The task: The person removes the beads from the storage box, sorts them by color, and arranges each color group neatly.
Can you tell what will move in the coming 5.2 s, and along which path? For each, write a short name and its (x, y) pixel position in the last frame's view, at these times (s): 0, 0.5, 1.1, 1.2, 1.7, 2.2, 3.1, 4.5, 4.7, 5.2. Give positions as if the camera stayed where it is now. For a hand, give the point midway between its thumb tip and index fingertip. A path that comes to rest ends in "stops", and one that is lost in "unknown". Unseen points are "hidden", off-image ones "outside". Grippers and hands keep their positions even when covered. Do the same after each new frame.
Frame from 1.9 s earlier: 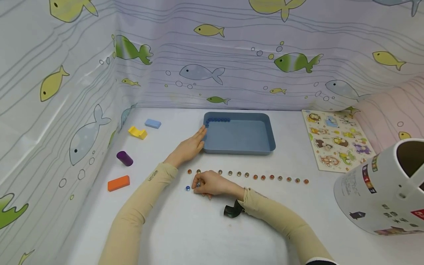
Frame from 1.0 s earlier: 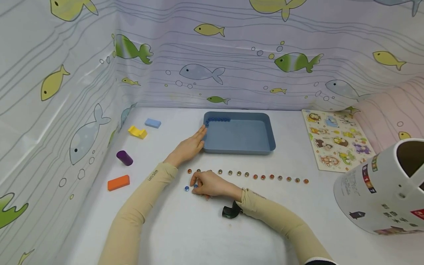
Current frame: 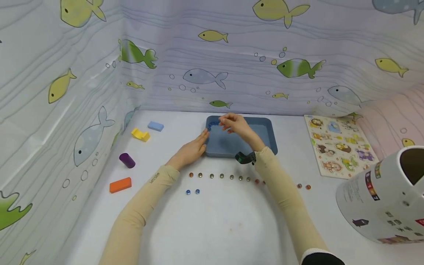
blue glass bead: hidden hidden (233, 125) (234, 125) (236, 127) (237, 127) (220, 141) (209, 190) stops
right hand: (215, 121) (226, 117) (229, 125) (230, 126) (233, 127) (234, 127) (215, 143) (202, 192) (203, 185) (215, 141)

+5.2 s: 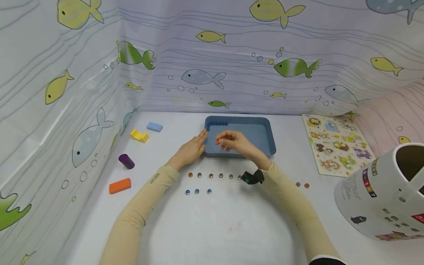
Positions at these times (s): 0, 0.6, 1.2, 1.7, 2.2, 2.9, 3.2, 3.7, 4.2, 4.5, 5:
blue glass bead: hidden hidden (228, 125) (232, 125) (234, 125) (229, 133) (226, 140) (219, 162) (217, 190) stops
right hand: (213, 141) (223, 115) (225, 124) (229, 126) (230, 126) (226, 132) (223, 138) (216, 162) (214, 190) stops

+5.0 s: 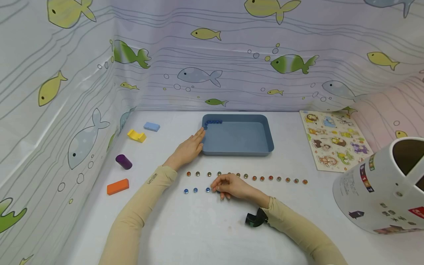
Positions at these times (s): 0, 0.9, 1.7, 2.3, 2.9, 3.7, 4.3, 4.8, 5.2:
blue glass bead: hidden hidden hidden (208, 127) (206, 129) (212, 133) (219, 134) (227, 143) (230, 165)
right hand: (210, 189) (213, 128) (206, 126) (204, 125) (201, 130) (209, 132) (215, 130) (222, 142) (225, 166)

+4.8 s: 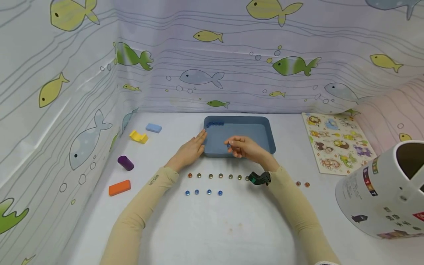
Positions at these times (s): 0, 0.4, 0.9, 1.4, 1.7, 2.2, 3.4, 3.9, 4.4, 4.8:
blue glass bead: (229, 145) (231, 167) (230, 192) (230, 194) stops
right hand: (223, 144) (226, 167) (225, 194) (224, 198) (228, 185) (230, 134) (219, 120) (216, 129) (213, 135) (218, 123)

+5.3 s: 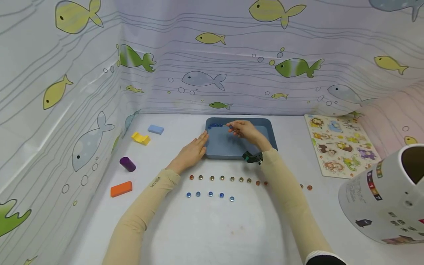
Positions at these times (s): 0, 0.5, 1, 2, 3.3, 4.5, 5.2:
blue glass bead: (231, 127) (235, 136) (243, 155) (242, 196) stops
right hand: (226, 124) (230, 133) (236, 152) (237, 197) (241, 159) (220, 119) (217, 122)

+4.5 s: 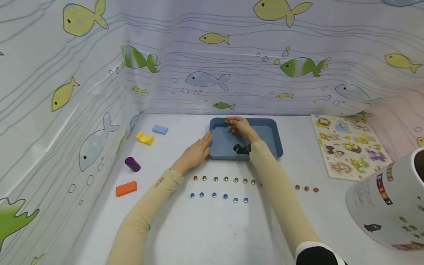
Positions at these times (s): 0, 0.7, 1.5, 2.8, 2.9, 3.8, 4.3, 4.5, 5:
blue glass bead: hidden (225, 125) (229, 127) (242, 137) (243, 139) (261, 167) (261, 198) (258, 201) (256, 199)
right hand: (224, 119) (221, 122) (225, 128) (238, 136) (239, 138) (257, 168) (258, 199) (255, 203) (251, 201)

